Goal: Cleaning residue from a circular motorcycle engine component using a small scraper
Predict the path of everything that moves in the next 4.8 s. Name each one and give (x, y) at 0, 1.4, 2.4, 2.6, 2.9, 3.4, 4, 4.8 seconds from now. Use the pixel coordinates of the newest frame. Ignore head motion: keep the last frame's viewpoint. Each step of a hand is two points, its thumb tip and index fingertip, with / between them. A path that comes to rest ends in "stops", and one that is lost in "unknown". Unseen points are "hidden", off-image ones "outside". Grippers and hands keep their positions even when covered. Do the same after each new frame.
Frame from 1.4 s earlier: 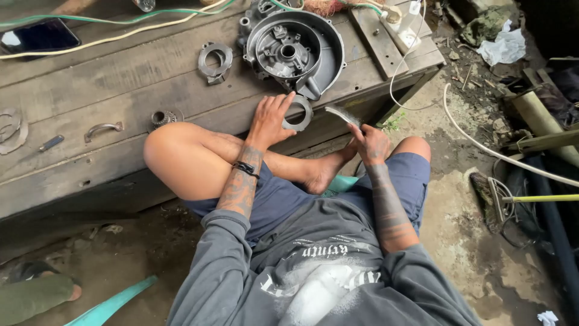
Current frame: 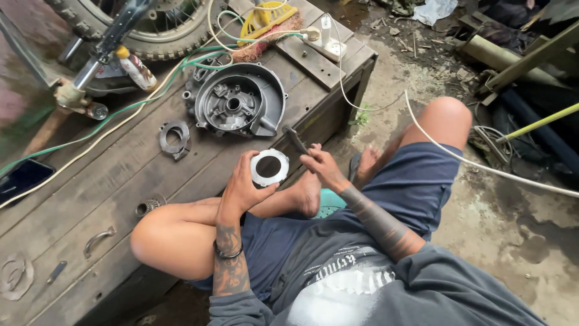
flat silver metal ring plate: (269, 168) (220, 161) (224, 163) (226, 163) (225, 162) (222, 161) stops
small wire brush: (299, 145) (248, 172) (267, 152) (261, 159) (256, 161) (252, 172) stops
left hand: (278, 187)/(259, 152) (194, 165)/(204, 140) (202, 169)/(211, 143) (204, 167)/(215, 143) (203, 165)/(214, 141) (199, 165)/(209, 141) (197, 166)/(208, 141) (190, 169)/(209, 141)
right hand: (301, 157)/(310, 169) (266, 175)/(273, 186) (279, 156)/(291, 168) (272, 161)/(287, 172) (269, 163)/(287, 172) (265, 172)/(283, 177) stops

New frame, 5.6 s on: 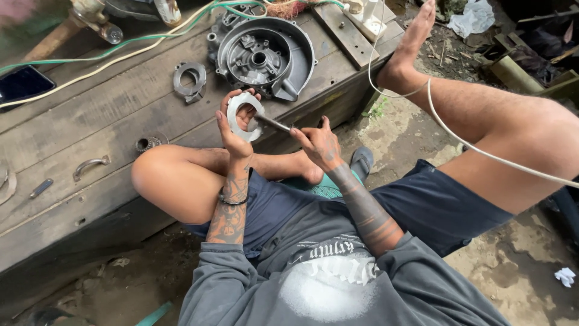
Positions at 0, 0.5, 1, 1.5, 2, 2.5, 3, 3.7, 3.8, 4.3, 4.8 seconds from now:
small wire brush: (279, 126) (274, 130) (274, 138) (277, 134) (281, 129) (277, 130) stops
right hand: (293, 130)/(304, 146) (287, 135)/(300, 149) (286, 141)/(301, 152) (288, 137)/(299, 150) (294, 134)/(303, 147) (289, 134)/(303, 148) (284, 137)/(298, 151) (288, 134)/(297, 148) stops

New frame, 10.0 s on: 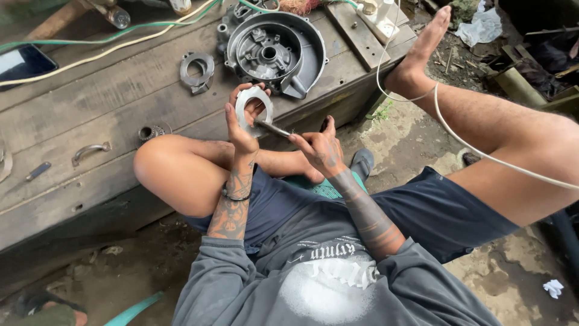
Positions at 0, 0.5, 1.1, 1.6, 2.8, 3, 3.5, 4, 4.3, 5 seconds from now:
right hand: (289, 135)/(299, 150) (297, 135)/(303, 149) (292, 133)/(306, 154) (298, 133)/(306, 150) (297, 132)/(310, 152) (294, 134)/(306, 153) (293, 138)/(302, 155) (299, 135)/(311, 154) stops

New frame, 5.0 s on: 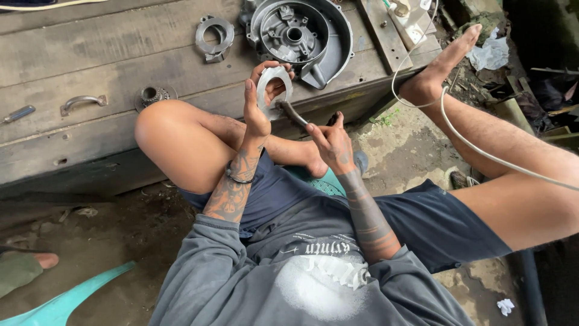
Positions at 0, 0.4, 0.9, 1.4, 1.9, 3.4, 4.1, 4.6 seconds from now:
flat silver metal ring plate: (274, 92) (275, 91) (274, 91) (274, 91) (272, 90) (287, 91) (285, 89) (261, 82)
small wire brush: (298, 117) (300, 111) (295, 116) (303, 112) (293, 112) (294, 109) (304, 102) (371, 90)
left hand: (246, 80)/(276, 64) (247, 79)/(276, 64) (247, 80)/(275, 64) (247, 79)/(276, 64) (244, 77)/(273, 59) (268, 68)/(293, 61) (265, 67)/(290, 59) (234, 60)/(262, 51)
right hand: (311, 123)/(320, 140) (312, 120)/(322, 140) (310, 125)/(321, 144) (317, 120)/(326, 141) (310, 120)/(313, 140) (306, 115)/(315, 137) (316, 110)/(321, 135) (392, 109)/(402, 128)

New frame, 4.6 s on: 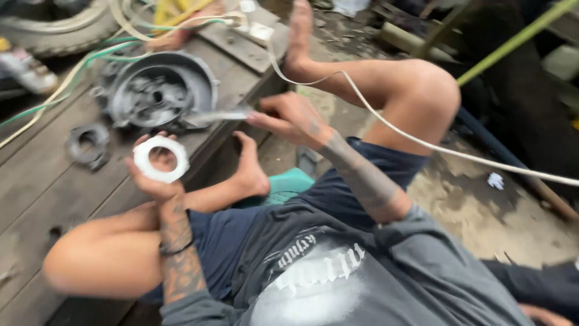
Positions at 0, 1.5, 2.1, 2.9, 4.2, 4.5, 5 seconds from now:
flat silver metal ring plate: (161, 159) (163, 157) (165, 165) (163, 167) (158, 170) (166, 169) (168, 169)
small wire brush: (226, 116) (533, 297) (340, 164) (219, 117) (295, 132) (230, 137) (204, 175)
left hand: (123, 160)/(144, 137) (132, 155)/(148, 134) (127, 165)/(150, 141) (130, 172)/(144, 146) (119, 179)/(143, 145) (133, 171)/(152, 145) (141, 169)/(155, 145)
right hand: (250, 119)/(275, 124) (555, 282)/(545, 283) (361, 163)/(376, 172) (236, 122)/(242, 159) (294, 139)/(282, 134) (248, 143)/(251, 160) (221, 174)/(239, 184)

